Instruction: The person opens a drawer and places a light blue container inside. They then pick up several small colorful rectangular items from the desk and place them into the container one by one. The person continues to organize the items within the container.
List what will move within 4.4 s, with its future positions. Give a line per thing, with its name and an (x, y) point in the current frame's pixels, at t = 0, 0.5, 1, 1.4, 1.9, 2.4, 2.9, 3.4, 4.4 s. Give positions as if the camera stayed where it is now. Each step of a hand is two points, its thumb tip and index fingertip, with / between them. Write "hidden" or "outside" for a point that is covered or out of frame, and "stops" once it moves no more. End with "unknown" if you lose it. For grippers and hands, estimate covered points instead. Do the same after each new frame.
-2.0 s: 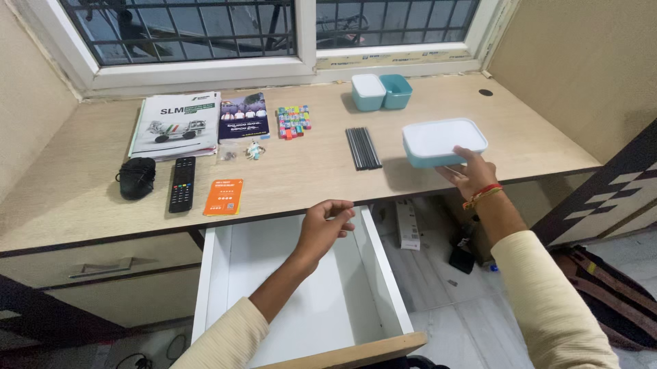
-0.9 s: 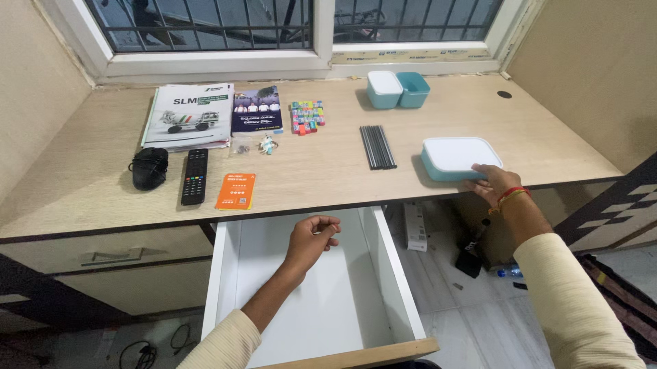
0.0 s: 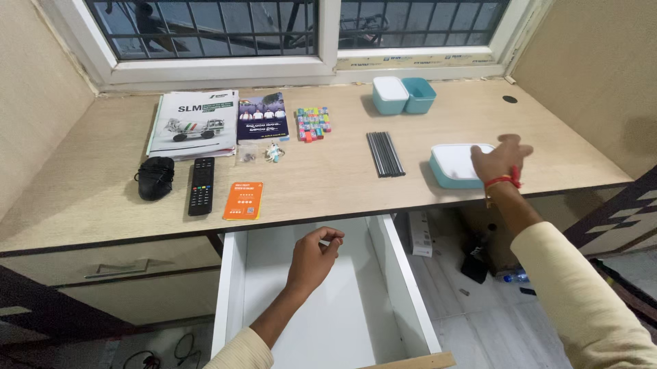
small teal container: (390, 100) (390, 100) (390, 100) (390, 100) (387, 97) (386, 99) (384, 100) (370, 101) (321, 163)
small white lid: (390, 88) (390, 88) (390, 88) (390, 88) (387, 85) (386, 86) (385, 87) (369, 88) (319, 150)
left hand: (338, 240)/(342, 238) (339, 238)/(342, 233) (341, 229)/(345, 224) (351, 146)/(351, 146) (373, 91)/(372, 87) (387, 92)/(379, 93) (385, 94)/(375, 98) (370, 97)/(363, 101) (307, 161)/(298, 146)
right hand: (474, 153)/(503, 143) (418, 124)/(426, 113) (402, 105)/(400, 102) (407, 98)/(404, 97) (410, 93)/(404, 88) (400, 99)/(399, 97) (394, 93)/(399, 96) (383, 103)/(384, 102) (343, 160)/(344, 160)

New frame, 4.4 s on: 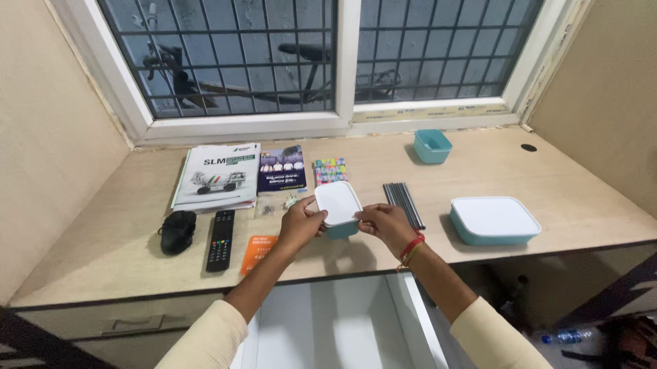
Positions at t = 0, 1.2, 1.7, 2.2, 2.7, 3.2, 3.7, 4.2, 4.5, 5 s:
small teal container: (339, 215) (334, 258) (335, 341) (335, 342) (335, 348) stops
small white lid: (337, 202) (333, 252) (333, 336) (332, 338) (334, 344) (333, 343) (330, 339) (332, 341) (332, 338) (336, 330)
left hand: (325, 212)/(315, 197) (316, 261)/(314, 236) (317, 352)/(311, 323) (318, 354)/(313, 343) (319, 364)/(310, 351) (319, 363)/(305, 329) (318, 359)/(309, 335) (318, 354)/(312, 336) (311, 345)/(315, 342) (315, 347)/(306, 323)
right hand: (361, 213)/(361, 212) (359, 254)/(357, 264) (351, 334)/(359, 340) (350, 334)/(356, 338) (352, 342)/(356, 323) (351, 344)/(352, 322) (337, 361)/(338, 330) outside outside/(335, 364) (349, 358)/(343, 342)

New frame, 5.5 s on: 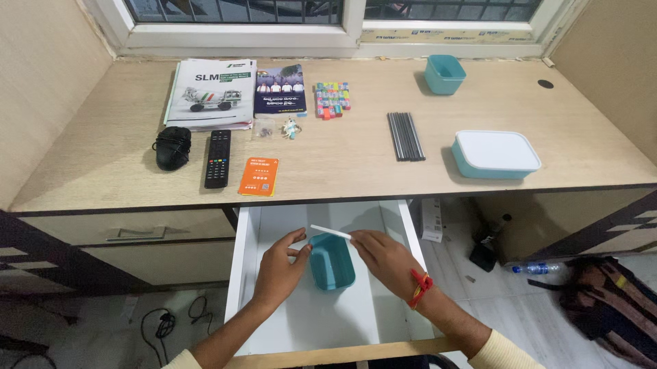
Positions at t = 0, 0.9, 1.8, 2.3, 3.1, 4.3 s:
small white lid: (332, 232) (370, 182) (410, 177) (414, 176) (415, 169) (413, 162)
left hand: (309, 247)/(303, 230) (335, 194)/(333, 180) (394, 201)/(389, 178) (403, 206)/(395, 184) (407, 205)/(399, 178) (409, 199)/(394, 170)
right hand: (354, 248)/(353, 237) (406, 180)/(406, 172) (441, 178)/(444, 174) (442, 175)/(445, 173) (446, 167)/(445, 166) (444, 164)/(445, 167)

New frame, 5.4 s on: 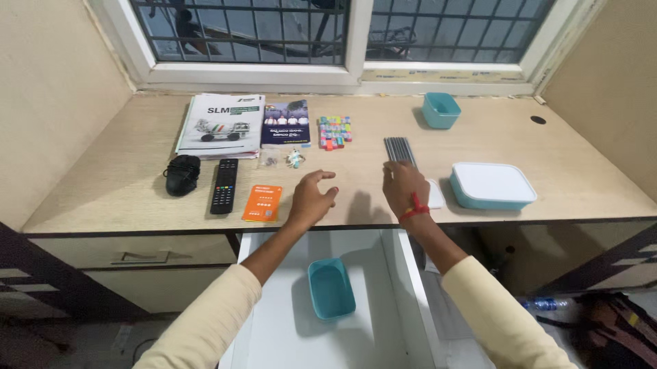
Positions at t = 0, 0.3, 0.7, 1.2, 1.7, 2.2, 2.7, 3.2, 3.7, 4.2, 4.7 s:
small pink eraser in printed sleeve: (322, 142) (322, 142) (322, 142) (321, 139) (324, 142) (324, 140) (324, 147) (332, 177) (329, 231) (322, 276) (322, 284)
left hand: (334, 190)/(332, 178) (320, 158)/(316, 146) (321, 146)/(316, 134) (321, 144)/(318, 138) (319, 143)/(317, 141) (322, 146)/(317, 142) (326, 151)/(319, 143) (330, 184)/(326, 172) (327, 243)/(323, 226) (318, 289)/(315, 269) (310, 278)/(312, 270)
right hand: (387, 169)/(386, 166) (357, 153)/(355, 152) (342, 143)/(339, 141) (337, 145)/(329, 135) (335, 153)/(321, 144) (327, 155)/(325, 146) (335, 154)/(325, 143) (343, 184)/(331, 171) (335, 245)/(331, 221) (328, 289)/(321, 271) (322, 292)/(315, 282)

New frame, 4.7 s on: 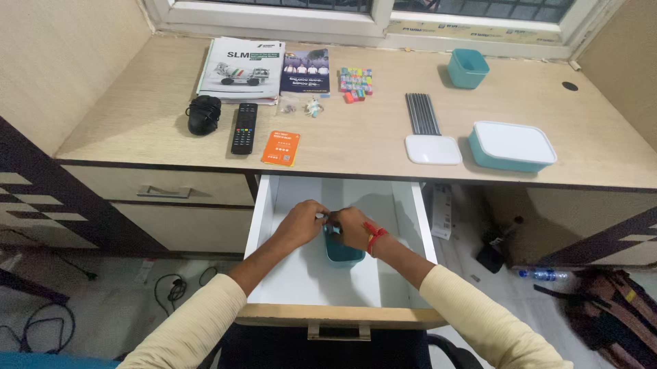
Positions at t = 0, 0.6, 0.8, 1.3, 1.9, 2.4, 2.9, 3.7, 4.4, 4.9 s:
left hand: (325, 221)/(327, 215) (325, 226)/(327, 217) (324, 226)/(327, 216) (325, 226)/(327, 218) (324, 224)/(327, 215) (331, 213)/(332, 206) (353, 142)/(349, 142) (352, 106)/(345, 96) (351, 100)/(346, 89) (348, 100)/(342, 81)
right hand: (335, 235)/(329, 226) (338, 237)/(334, 232) (340, 235)/(334, 233) (343, 234)/(332, 232) (345, 237)/(336, 234) (341, 221)/(335, 214) (359, 161)/(356, 157) (367, 131)/(366, 128) (363, 126)/(362, 122) (363, 126)/(362, 124)

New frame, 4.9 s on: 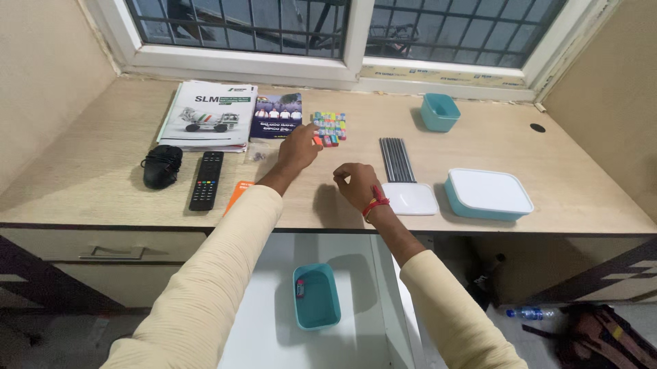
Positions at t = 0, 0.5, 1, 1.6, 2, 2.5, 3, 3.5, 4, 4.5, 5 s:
small orange rectangular sharpener: (317, 140) (326, 151) (325, 200) (324, 244) (317, 259) (312, 272) (311, 289) (308, 291) stops
left hand: (321, 148)/(316, 128) (329, 161)/(325, 131) (327, 218)/(326, 180) (320, 250)/(321, 241) (309, 250)/(317, 255) (308, 260)/(312, 263) (302, 273)/(302, 268) (296, 279)/(299, 271) (296, 277)/(299, 270) (296, 278)/(299, 271) (304, 270)/(303, 262)
right hand: (337, 177)/(336, 174) (338, 170)/(338, 166) (340, 202)/(337, 185) (330, 245)/(326, 234) (325, 268)/(326, 251) (320, 283)/(311, 261) (319, 297)/(316, 287) (312, 294)/(314, 291) (314, 291)/(310, 289) (313, 292)/(308, 291) (308, 300)/(306, 300)

